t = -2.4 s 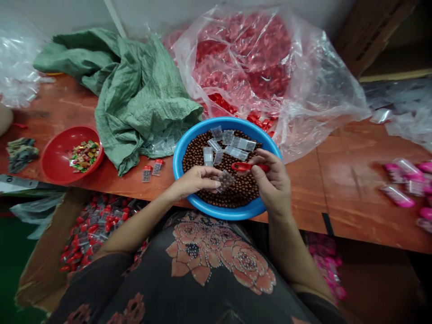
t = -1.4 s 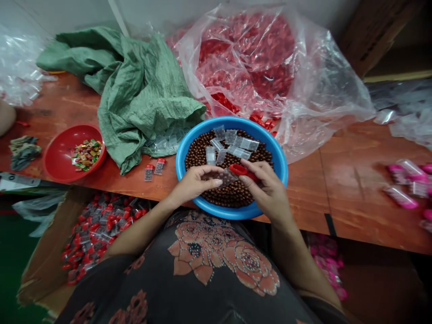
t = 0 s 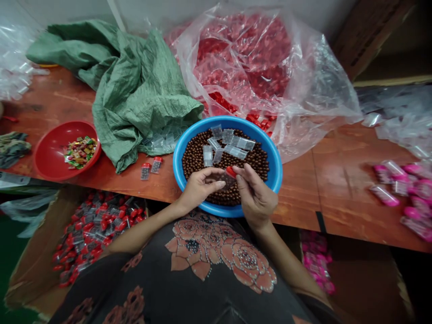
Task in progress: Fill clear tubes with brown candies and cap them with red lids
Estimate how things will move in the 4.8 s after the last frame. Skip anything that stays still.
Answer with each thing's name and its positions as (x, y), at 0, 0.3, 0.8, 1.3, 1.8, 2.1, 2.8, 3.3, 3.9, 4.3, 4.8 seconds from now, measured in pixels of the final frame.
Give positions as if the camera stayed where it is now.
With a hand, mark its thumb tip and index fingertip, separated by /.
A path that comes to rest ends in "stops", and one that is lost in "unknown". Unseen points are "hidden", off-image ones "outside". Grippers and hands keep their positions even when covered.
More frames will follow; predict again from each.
clear tube: (225, 180) (224, 179) (217, 185) (223, 185) (219, 184) (217, 186) (197, 181) (164, 176) (132, 172) stops
red flip lid: (232, 172) (228, 168) (220, 175) (226, 176) (222, 173) (220, 174) (199, 170) (130, 167) (134, 165) stops
clear tube: (218, 156) (218, 156) (218, 156) (218, 156) (218, 156) (218, 156) (218, 156) (218, 156) (223, 148) (217, 164) (234, 172)
red flip lid: hidden hidden hidden hidden hidden hidden hidden hidden hidden (290, 139) (312, 174)
left hand: (227, 183)/(227, 173) (223, 174)/(224, 171) (216, 163)/(226, 161) (232, 182)/(228, 165) (217, 170)/(216, 154) (216, 165)/(218, 156) (188, 158)/(194, 156) (126, 165)/(128, 165) (220, 158)/(223, 159) (215, 167)/(219, 159) (232, 172)/(234, 173)
right hand: (235, 183)/(246, 164) (218, 190)/(234, 163) (216, 197)/(235, 160) (218, 197)/(224, 170) (210, 188)/(218, 165) (209, 190)/(216, 168) (208, 191)/(216, 160) (274, 129)/(270, 129) unknown

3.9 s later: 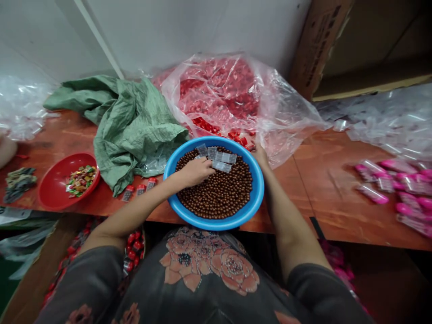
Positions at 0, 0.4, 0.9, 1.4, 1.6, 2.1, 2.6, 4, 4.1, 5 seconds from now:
clear tube: (208, 166) (204, 180) (222, 186) (236, 187) (238, 186) (235, 183) (222, 187) (214, 185) (213, 186) (208, 190)
red flip lid: hidden (264, 153) (285, 182) (284, 187) (280, 192) (270, 185) (241, 179) (226, 174) (221, 176) (212, 181)
left hand: (206, 174)/(209, 175) (203, 183)/(207, 176) (220, 187)/(222, 187) (234, 193)/(235, 189) (238, 194)/(237, 188) (230, 191)/(234, 183) (218, 197)/(223, 184) (209, 195)/(213, 183) (209, 195)/(213, 183) (204, 183)/(209, 180)

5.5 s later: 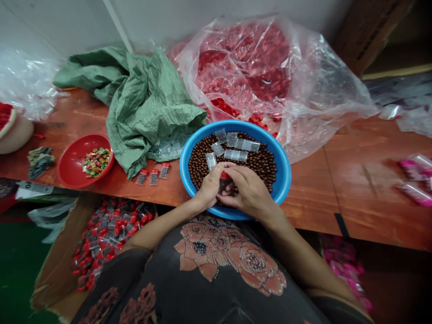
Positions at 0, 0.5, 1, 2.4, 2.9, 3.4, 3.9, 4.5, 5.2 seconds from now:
clear tube: (223, 184) (224, 180) (219, 186) (149, 178) stops
red flip lid: (225, 176) (227, 170) (225, 175) (152, 171) stops
clear tube: (211, 161) (211, 161) (211, 161) (215, 160) (210, 166) (224, 173) (241, 171) (250, 171) (240, 161)
red flip lid: hidden hidden hidden hidden hidden hidden (284, 135) (309, 148) (267, 150)
left hand: (224, 163)/(237, 165) (226, 167)/(226, 156) (223, 163)/(230, 160) (220, 165)/(211, 159) (217, 171)/(217, 169) (226, 175)/(229, 173) (241, 175)/(244, 174) (246, 176)/(249, 170) (239, 171)/(238, 158)
right hand: (220, 193)/(221, 167) (221, 192)/(227, 162) (216, 194)/(220, 171) (267, 114)/(265, 112) (234, 156)/(228, 154) (273, 130)/(272, 126) (274, 137)/(279, 131) (323, 153)/(332, 153) (272, 156)/(269, 150)

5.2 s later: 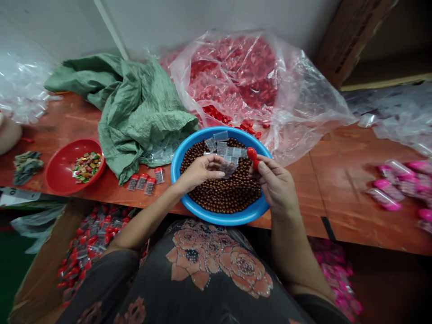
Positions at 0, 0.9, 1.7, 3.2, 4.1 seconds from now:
clear tube: (229, 167) (225, 171) (227, 177) (212, 186) hidden
red flip lid: (253, 157) (234, 160) (235, 158) (214, 176) (147, 169)
left hand: (227, 177)/(226, 164) (222, 177)/(224, 166) (223, 184)/(226, 173) (213, 168)/(225, 173) (150, 166)/(151, 166)
right hand: (258, 163)/(255, 156) (241, 162)/(241, 150) (238, 167)/(235, 154) (210, 193)/(219, 168) unknown

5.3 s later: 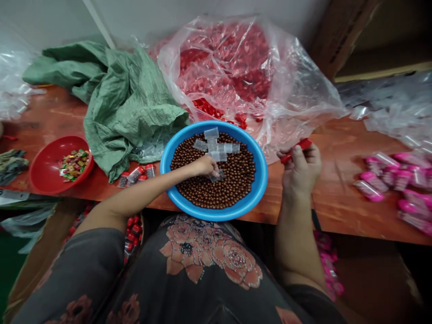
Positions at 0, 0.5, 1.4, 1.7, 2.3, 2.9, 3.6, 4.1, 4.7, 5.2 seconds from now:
clear tube: (216, 175) (234, 170) (213, 168) (205, 172) (203, 176) (204, 174) (202, 174) (204, 177) (202, 180) (203, 181)
red flip lid: (296, 150) (291, 171) (242, 163) (234, 193) (228, 195) (241, 176) (215, 163) (203, 166) (200, 167) (200, 164)
left hand: (219, 177)/(219, 175) (237, 176)/(234, 171) (212, 174)/(217, 164) (202, 176)/(210, 168) (200, 177)/(208, 170) (203, 181)/(209, 168) (205, 180)/(211, 169) (208, 182)/(214, 171) (207, 181)/(211, 170) (204, 174)/(209, 169)
right hand: (295, 146)/(300, 141) (287, 171)/(304, 157) (251, 162)/(251, 155) (218, 166)/(212, 160) (212, 172)/(210, 166) (242, 150)/(228, 152) (220, 169)/(220, 155) (214, 178)/(208, 162) (212, 184)/(209, 161) (203, 186)/(202, 162)

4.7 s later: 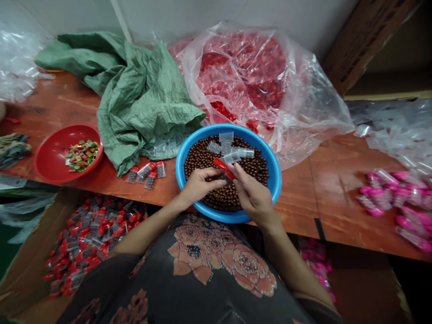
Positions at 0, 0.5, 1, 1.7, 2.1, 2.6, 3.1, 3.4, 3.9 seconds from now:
clear tube: (226, 180) (227, 181) (219, 188) (214, 187) (216, 193) hidden hidden hidden hidden
red flip lid: (223, 167) (221, 165) (219, 174) (217, 176) (220, 184) (137, 166) hidden hidden hidden
red-capped candy tube: (161, 169) (161, 169) (161, 169) (161, 169) (161, 169) (161, 169) (160, 172) (127, 196) hidden
left hand: (228, 182)/(231, 172) (227, 175)/(229, 171) (209, 161)/(228, 167) (215, 166)/(228, 165) (219, 173)/(228, 169) (144, 164)/(142, 163) (155, 182)/(152, 169) (120, 206)/(123, 196) (148, 178)/(151, 174)
right hand: (233, 186)/(237, 162) (221, 186)/(226, 162) (213, 192)/(219, 173) (216, 190)/(223, 169) (213, 196)/(219, 178) (244, 171)/(248, 157) (154, 188)/(157, 170) (134, 217)/(128, 195) (197, 184)/(186, 178)

